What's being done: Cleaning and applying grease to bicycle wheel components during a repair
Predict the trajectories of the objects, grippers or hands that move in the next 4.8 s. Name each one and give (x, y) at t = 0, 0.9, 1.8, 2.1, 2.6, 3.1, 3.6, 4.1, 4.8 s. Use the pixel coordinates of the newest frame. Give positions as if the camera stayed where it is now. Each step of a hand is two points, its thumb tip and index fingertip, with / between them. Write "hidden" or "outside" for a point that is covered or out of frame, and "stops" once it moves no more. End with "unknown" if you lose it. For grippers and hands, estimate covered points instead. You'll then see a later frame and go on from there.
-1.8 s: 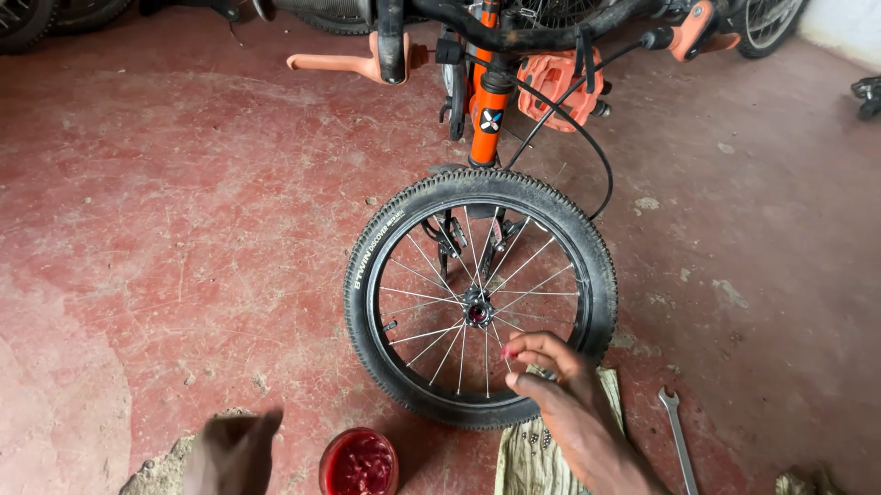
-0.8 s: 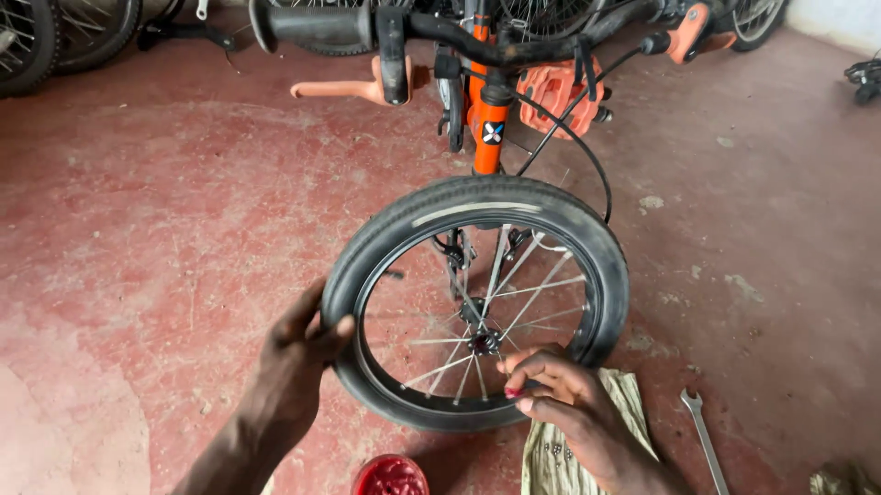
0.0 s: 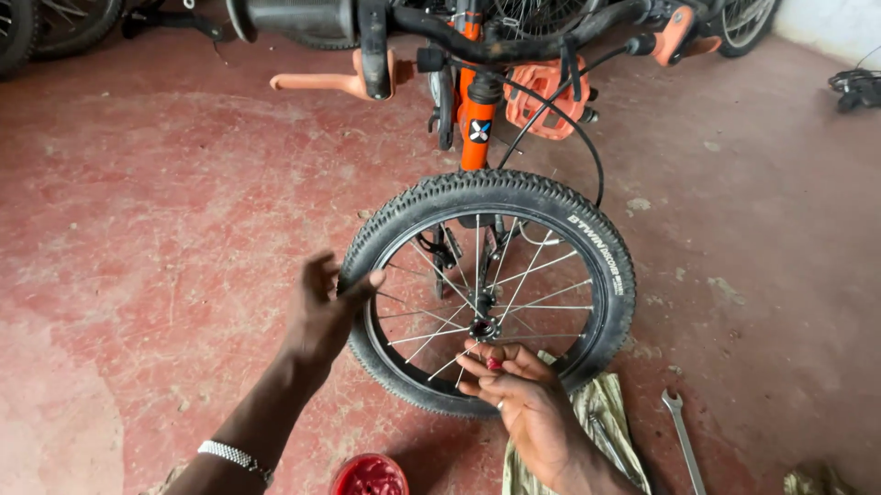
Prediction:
small spoked bicycle wheel with black tire: (486, 300) (462, 320) (460, 317) (459, 317) (459, 317) (459, 317) (521, 324) (574, 392) (586, 405)
left hand: (389, 281)/(362, 270) (362, 269)/(358, 248) (358, 385)/(332, 356) (338, 425)/(335, 410) (325, 465)/(336, 463) (312, 366)/(318, 364) (372, 382)/(374, 343) (391, 342)/(412, 345) (412, 412)/(388, 398)
right hand: (493, 384)/(488, 360) (496, 371)/(476, 330) (479, 372)/(460, 338) (489, 367)/(470, 332) (509, 360)/(479, 323) (589, 297)/(637, 284) (693, 303)/(677, 307) (726, 324)/(703, 315) (716, 354)/(720, 312)

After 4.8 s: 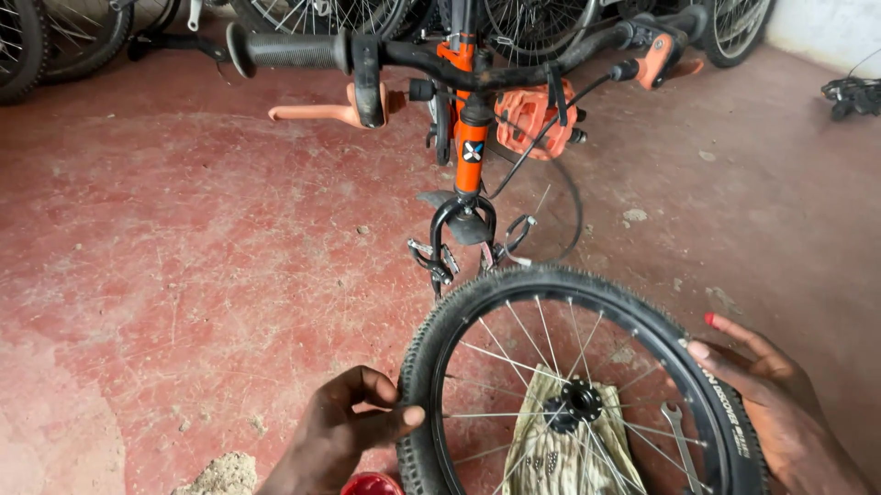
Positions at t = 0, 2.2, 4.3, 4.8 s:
small spoked bicycle wheel with black tire: (578, 410) (475, 309) stops
jar of red grease: (370, 485) (387, 471) hidden (367, 459)
left hand: (409, 417)/(387, 404) outside/(381, 424) unknown
right hand: (708, 358)/(713, 318) (497, 412)/(507, 374) (462, 388)/(475, 325) (430, 479)/(396, 440)

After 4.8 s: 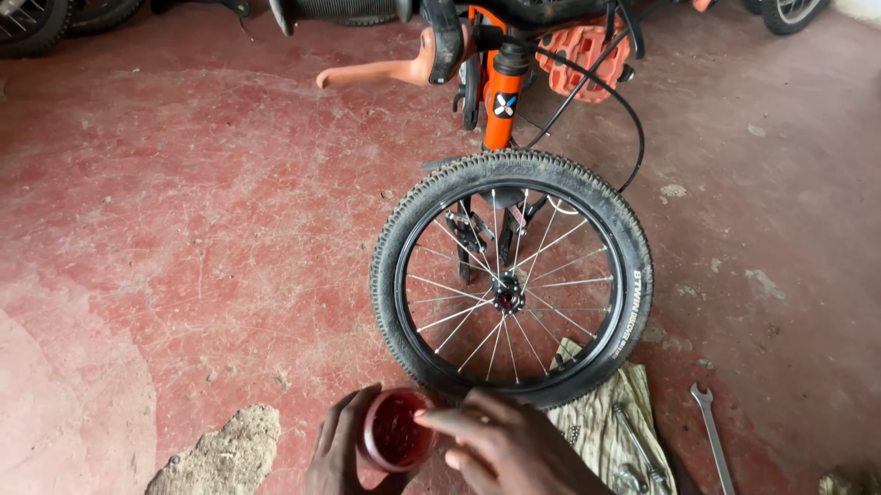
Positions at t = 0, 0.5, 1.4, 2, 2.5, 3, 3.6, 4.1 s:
small spoked bicycle wheel with black tire: (509, 283) (509, 283) (509, 283) (509, 283) (509, 283) (499, 286) (485, 300) (484, 292)
jar of red grease: (398, 430) (439, 434) (437, 461) (420, 456) (407, 451) stops
left hand: (418, 465)/(376, 387) (421, 474)/(430, 381) (436, 469)/(421, 411) unknown
right hand: (461, 455)/(427, 413) (478, 479)/(454, 438) outside/(445, 460) unknown

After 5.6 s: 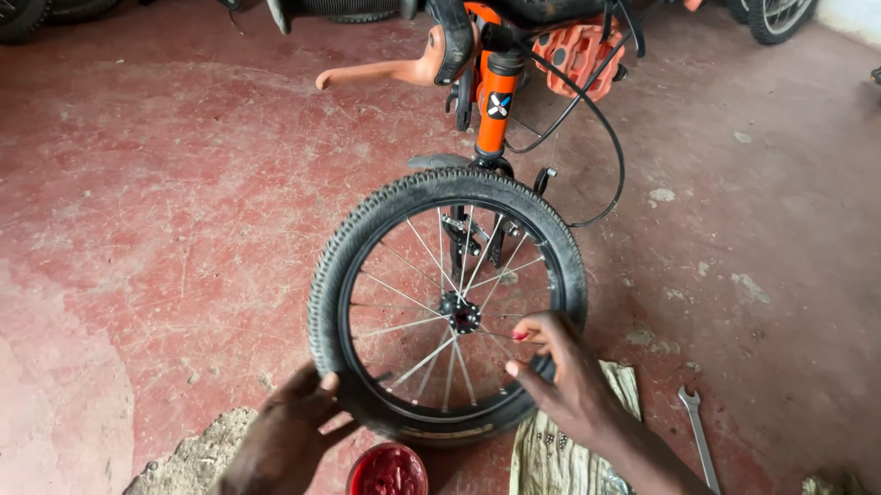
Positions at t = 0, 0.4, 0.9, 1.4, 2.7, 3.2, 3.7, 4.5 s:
small spoked bicycle wheel with black tire: (452, 308) (471, 307) (471, 301) stops
jar of red grease: (387, 473) (387, 473) (387, 473) (387, 473) (387, 473) (387, 473) (450, 467) (566, 457)
left hand: (327, 384)/(345, 360) (340, 317)/(363, 292) (362, 252)/(372, 233) (364, 252)/(372, 234) (364, 264)/(365, 236) (320, 409)/(329, 388) unknown
right hand: (509, 370)/(517, 333) (506, 384)/(516, 353) (519, 352)/(497, 311) (514, 361)/(492, 322) (519, 349)/(512, 325) (521, 370)/(499, 337) outside/(430, 430) outside/(573, 467)

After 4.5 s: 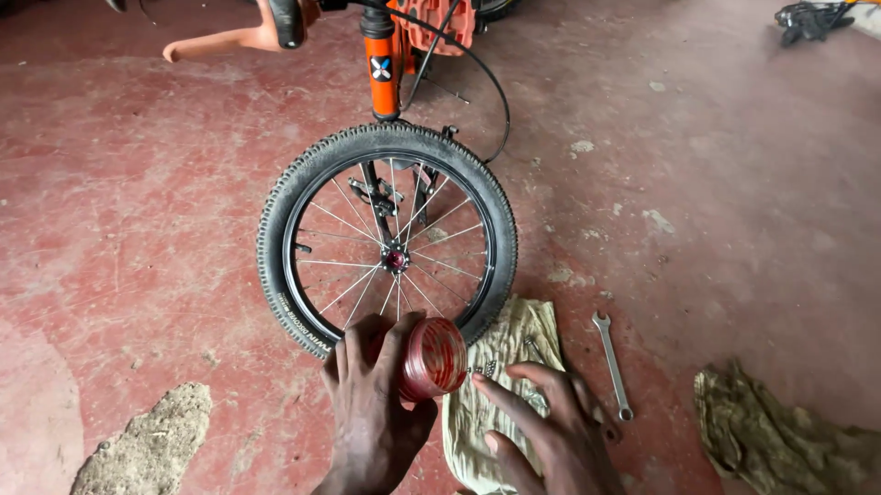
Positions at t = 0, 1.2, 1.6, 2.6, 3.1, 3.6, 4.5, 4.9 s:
jar of red grease: (427, 357) (445, 363) (419, 373) (343, 403) stops
left hand: (420, 409)/(416, 313) (436, 391)/(450, 324) (421, 415)/(396, 335) (383, 442)/(297, 399) (441, 488)/(439, 471) (473, 474)/(470, 458) stops
right hand: (489, 440)/(478, 384) (502, 417)/(477, 402) (523, 406)/(518, 383) (506, 407)/(494, 369) (515, 366)/(506, 373) (502, 399)/(495, 372) (513, 374)/(504, 378) (509, 376)/(499, 375)

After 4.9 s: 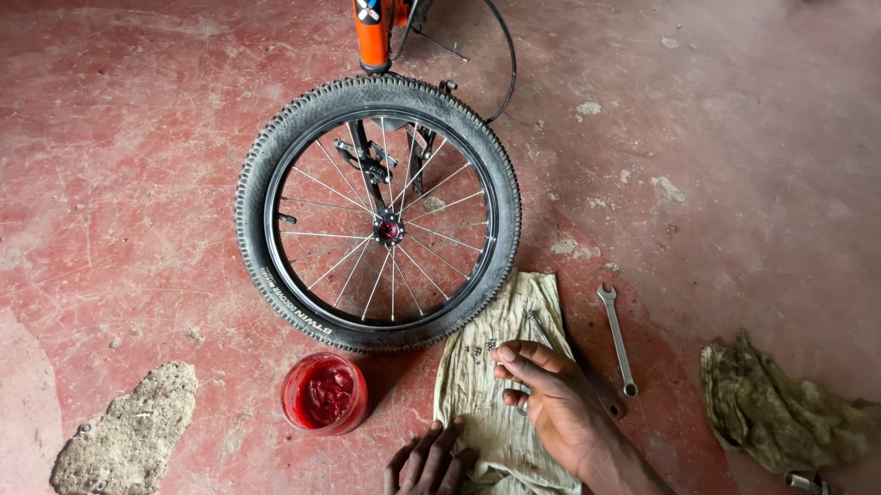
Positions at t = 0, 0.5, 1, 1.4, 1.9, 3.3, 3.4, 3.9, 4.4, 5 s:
jar of red grease: (325, 395) (325, 395) (325, 395) (325, 395) (325, 395) (325, 395) (325, 395) (325, 395) (337, 401) (392, 363)
small steel ball bearings: (496, 353) (501, 348) (394, 252) hidden hidden hidden hidden hidden hidden hidden
right hand: (510, 360)/(499, 358) (531, 342)/(503, 343) (420, 279)/(397, 251) (422, 267)/(395, 243) (424, 281)/(404, 254) (429, 294)/(399, 232) (429, 294)/(398, 236) (424, 299)/(394, 263) (427, 320)/(410, 265) (490, 379)/(424, 365)

